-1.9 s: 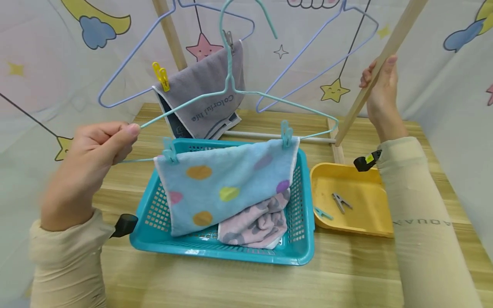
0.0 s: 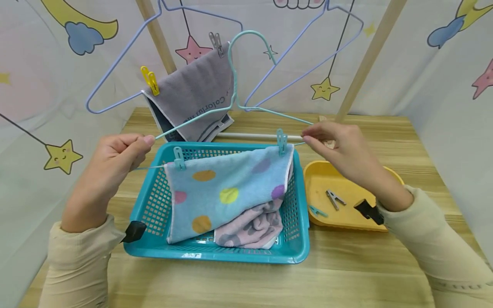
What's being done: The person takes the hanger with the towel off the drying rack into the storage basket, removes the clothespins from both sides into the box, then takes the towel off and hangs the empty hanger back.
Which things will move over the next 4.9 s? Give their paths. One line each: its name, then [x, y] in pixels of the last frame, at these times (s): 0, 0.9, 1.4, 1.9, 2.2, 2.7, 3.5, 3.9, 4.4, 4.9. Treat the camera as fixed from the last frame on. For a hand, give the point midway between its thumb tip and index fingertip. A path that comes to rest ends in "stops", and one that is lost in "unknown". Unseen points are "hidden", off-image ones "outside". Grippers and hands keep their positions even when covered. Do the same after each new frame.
mint green hanger: [233, 104] [235, 101] [236, 105] [230, 106] [231, 107] [233, 107] [236, 106] [238, 106] [242, 107] [244, 107]
blue polka-dot towel: [226, 188] [227, 187] [227, 187] [228, 187] [228, 186] [229, 187] [228, 187] [228, 187] [225, 193] [217, 198]
teal clothespin: [282, 142] [284, 140] [288, 142] [325, 142] [340, 158] [317, 199] stops
left hand: [141, 153] [142, 150] [145, 152] [145, 156] [146, 156] [148, 155] [151, 155] [152, 155] [154, 154] [156, 154]
right hand: [299, 138] [276, 140] [287, 137] [323, 137] [335, 154] [330, 158] [277, 152] [234, 158] [194, 161] [178, 164]

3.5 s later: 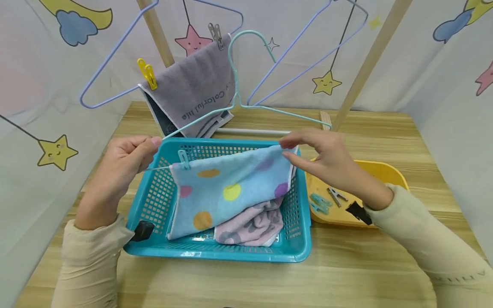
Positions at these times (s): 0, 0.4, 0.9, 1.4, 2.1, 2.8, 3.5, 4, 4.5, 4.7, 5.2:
mint green hanger: [237, 103] [240, 102] [243, 103] [245, 103] [247, 105] [245, 105] [248, 104] [244, 104] stops
blue polka-dot towel: [229, 187] [228, 186] [226, 192] [217, 197] [221, 194] [223, 190] [228, 186] stops
teal clothespin: [183, 159] [184, 160] [185, 159] [185, 159] [191, 159] [197, 155] [256, 146] [314, 150] [316, 186] stops
right hand: [279, 150] [236, 157] [194, 159] [177, 163] [184, 158] [194, 158] [250, 149] [308, 151] [331, 160] [327, 158] [286, 150]

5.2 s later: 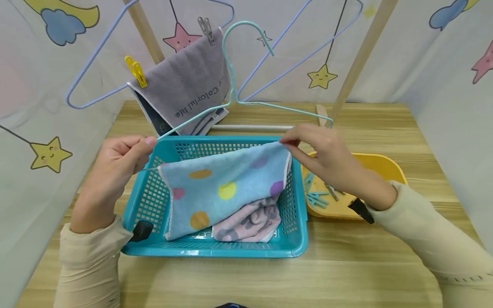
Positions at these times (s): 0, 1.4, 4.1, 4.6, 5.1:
mint green hanger: [233, 99] [234, 100] [217, 88] stops
blue polka-dot towel: [224, 184] [222, 186] [231, 168] [234, 185] [246, 197]
left hand: [143, 153] [144, 155] [137, 152] [132, 152] [133, 152]
right hand: [279, 147] [227, 155] [226, 104] [226, 128] [264, 132]

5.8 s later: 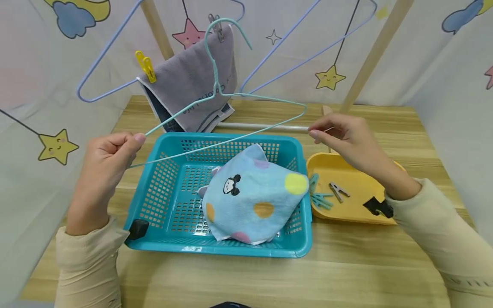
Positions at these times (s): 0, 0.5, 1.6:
mint green hanger: [217, 92] [199, 98] hidden
left hand: [134, 151] [114, 159] unknown
right hand: [307, 134] [349, 111] unknown

